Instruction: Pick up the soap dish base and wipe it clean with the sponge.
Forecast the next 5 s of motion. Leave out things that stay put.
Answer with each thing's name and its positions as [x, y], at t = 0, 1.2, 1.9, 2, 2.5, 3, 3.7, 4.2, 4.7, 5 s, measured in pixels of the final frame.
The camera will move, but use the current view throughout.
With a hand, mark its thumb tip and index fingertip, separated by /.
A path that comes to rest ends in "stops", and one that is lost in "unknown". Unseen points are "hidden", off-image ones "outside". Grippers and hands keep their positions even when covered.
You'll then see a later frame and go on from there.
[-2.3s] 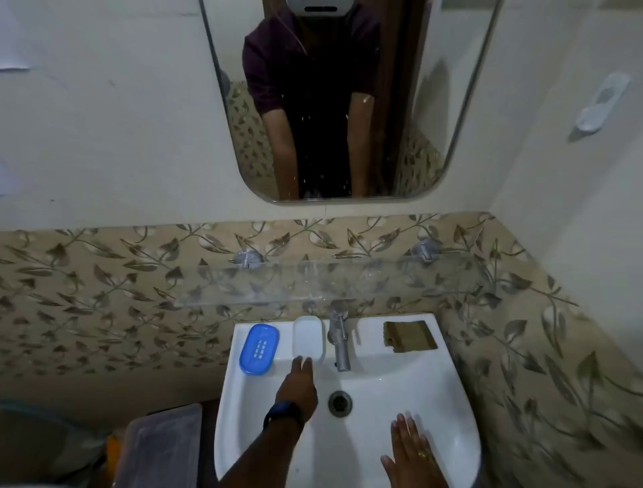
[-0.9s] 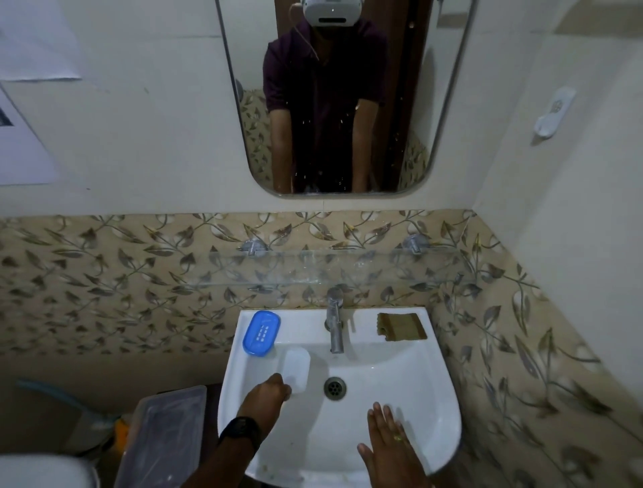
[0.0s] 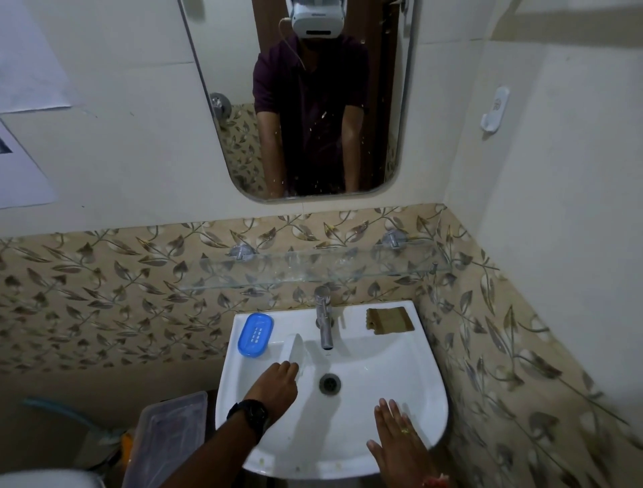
white soap dish base: [291, 354] [293, 382] [311, 378] [309, 373] [305, 367] [301, 357] [304, 373] [293, 369] [284, 361] [282, 365]
olive-brown sponge cloth: [389, 320] [386, 318] [354, 360] [332, 372] [310, 381] [309, 363] [304, 341] [303, 392] [301, 377] [296, 397]
left hand: [285, 381]/[282, 378] [304, 401]/[284, 401] [317, 387]/[309, 367] [320, 379]/[310, 336] [293, 334]/[310, 326] [281, 321]/[308, 316] [290, 333]/[312, 326] [277, 336]/[295, 323] [278, 335]/[299, 323] [263, 331]/[286, 319]
right hand: [373, 423]/[388, 393] [386, 333]/[378, 304] [357, 362]/[349, 348] [331, 375]/[326, 366] [303, 382]/[302, 387] [301, 359]/[300, 360] [302, 339]/[294, 332] [306, 400]/[304, 406] [288, 365]/[275, 356] [286, 389]/[285, 393]

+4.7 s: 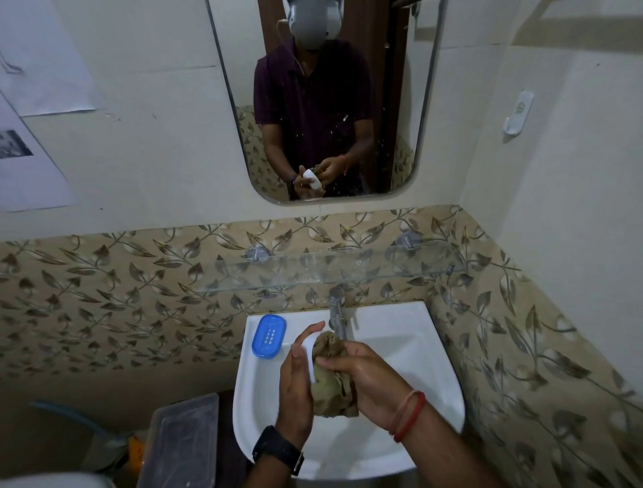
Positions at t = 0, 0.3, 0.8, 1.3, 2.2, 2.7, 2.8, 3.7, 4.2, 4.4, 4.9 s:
white soap dish base: [312, 362] [310, 366] [310, 368] [312, 376] [314, 380] [315, 381] [315, 383] [313, 389] [299, 375] [301, 379] [297, 391]
olive-brown sponge cloth: [332, 378] [327, 398] [316, 370] [320, 402] [325, 367] [322, 355] [320, 356] [312, 360] [323, 377] [348, 319] [319, 358]
left hand: [307, 337]/[324, 324] [290, 332]/[310, 320] [293, 332]/[312, 324] [294, 340]/[316, 333] [301, 343]/[325, 337] [296, 340]/[319, 335] [296, 344]/[320, 338] [293, 342]/[323, 351] [279, 340]/[300, 331] [306, 354]/[306, 332] [321, 375]/[313, 344]
right hand: [317, 366]/[304, 357] [315, 390]/[315, 394] [321, 365]/[314, 363] [322, 402]/[312, 406] [307, 359]/[307, 362] [327, 355]/[319, 353] [326, 352]/[316, 352] [322, 356]/[314, 358] [326, 377]/[321, 381] [344, 317]/[340, 307] [354, 360]/[308, 341]

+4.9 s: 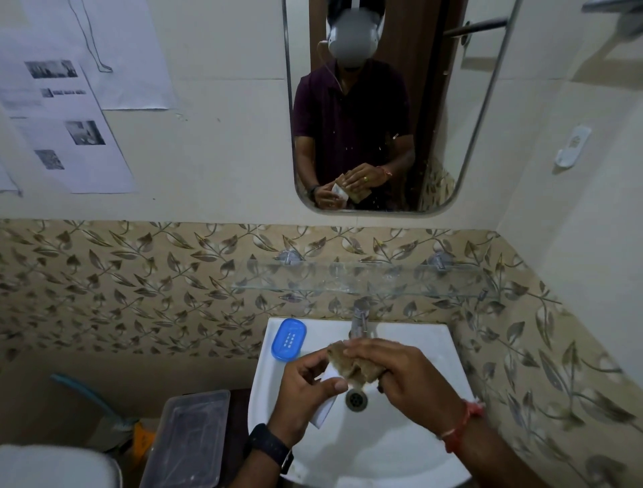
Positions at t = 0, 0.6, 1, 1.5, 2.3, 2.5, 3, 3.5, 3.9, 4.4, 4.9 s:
white soap dish base: [327, 394] [330, 397] [330, 401] [341, 384] [338, 365] [331, 356] [329, 361] [326, 368] [330, 367] [345, 346] [339, 336]
olive-brown sponge cloth: [353, 364] [352, 369] [351, 374] [370, 362] [356, 341] [358, 389] [358, 398] [354, 411] [356, 416] [389, 352] [358, 378]
left hand: [353, 381]/[343, 351] [354, 374]/[350, 353] [357, 379]/[351, 359] [319, 346]/[334, 340] [315, 324]/[332, 320] [307, 316]/[324, 315] [309, 317]/[324, 319] [306, 324]/[321, 325] [297, 329]/[315, 323] [305, 338]/[308, 321] [312, 343]/[309, 330]
right hand: [387, 371]/[344, 345] [381, 374]/[335, 349] [382, 383]/[336, 358] [365, 359]/[357, 337] [354, 333]/[344, 323] [348, 367]/[342, 360] [346, 375]/[338, 371] [347, 394]/[337, 383] [349, 409]/[343, 391] [385, 335]/[376, 328] [343, 388]/[355, 358]

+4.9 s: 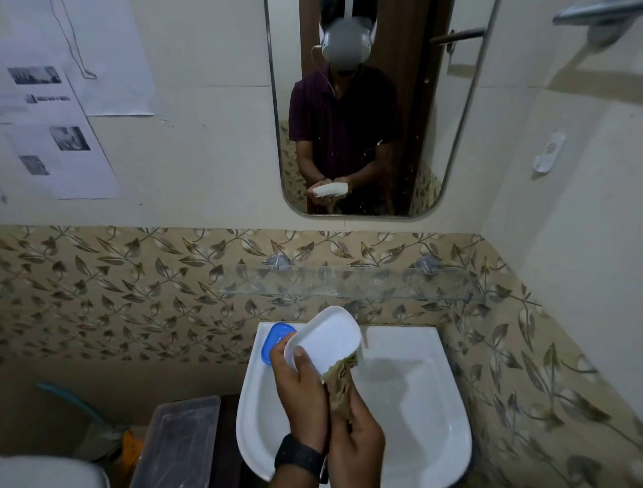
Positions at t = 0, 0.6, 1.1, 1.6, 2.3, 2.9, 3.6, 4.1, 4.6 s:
white soap dish base: [325, 341] [320, 324] [318, 325] [328, 328] [322, 320] [338, 335] [335, 321] [352, 326] [352, 314]
olive-brown sponge cloth: [341, 382] [343, 380] [344, 375] [351, 380] [360, 351] [365, 310] [360, 343] [377, 306] [356, 329]
left hand: [297, 348]/[294, 335] [322, 337]/[326, 333] [319, 339]/[320, 327] [325, 341]/[327, 334] [321, 334]/[322, 330] [336, 345]/[336, 341] [331, 333]/[331, 334] [342, 336]/[344, 338] [353, 338]/[344, 301]
right hand: [326, 393]/[338, 362] [345, 398]/[351, 353] [348, 391]/[351, 347] [354, 392]/[357, 349] [358, 344]/[358, 314] [363, 319]/[369, 287] [358, 357]/[364, 318] [381, 320]/[387, 283] [350, 333]/[342, 308]

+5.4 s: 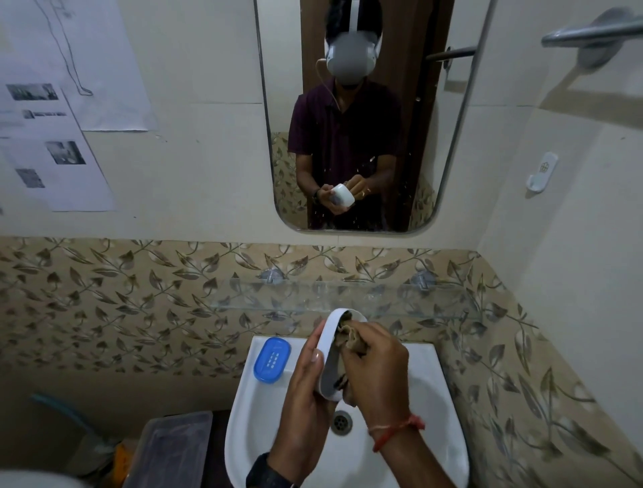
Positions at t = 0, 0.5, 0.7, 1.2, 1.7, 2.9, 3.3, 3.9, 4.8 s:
white soap dish base: [340, 353] [326, 360] [330, 363] [323, 338] [321, 353] [321, 356] [320, 356] [322, 343] [340, 351]
olive-brown sponge cloth: [349, 345] [396, 350] [351, 339] [335, 352] [350, 337] [346, 338] [345, 334] [323, 377] [384, 344]
left hand: [330, 347]/[330, 322] [345, 387]/[298, 327] [356, 393]/[295, 318] [349, 375]/[272, 311] [348, 382]/[277, 314] [350, 380]/[277, 311] [344, 382]/[276, 312] [323, 367]/[302, 323] [341, 378]/[329, 339]
right hand: [347, 342]/[340, 332] [393, 338]/[392, 319] [357, 346]/[340, 313] [340, 380]/[301, 349] [367, 360]/[334, 327] [377, 357]/[340, 320] [375, 351]/[337, 315] [332, 395]/[294, 374] [382, 336]/[375, 315]

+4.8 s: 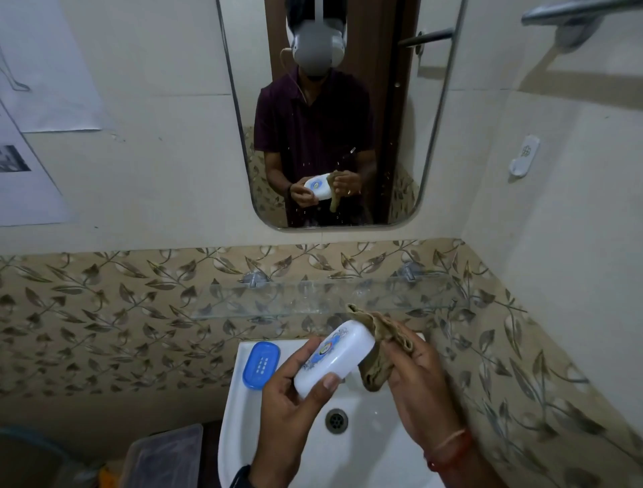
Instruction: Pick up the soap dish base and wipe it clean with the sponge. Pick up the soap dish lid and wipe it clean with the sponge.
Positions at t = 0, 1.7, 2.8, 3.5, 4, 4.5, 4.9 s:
white soap dish base: [335, 357] hidden [297, 353] [297, 353] [297, 353] [297, 353] hidden
blue perforated soap dish lid: [261, 364] [261, 364] [282, 392] [312, 379] [321, 373] [317, 390] [295, 378]
olive-brown sponge cloth: [380, 345] hidden [353, 416] [316, 383] [341, 375] [329, 392] [315, 425]

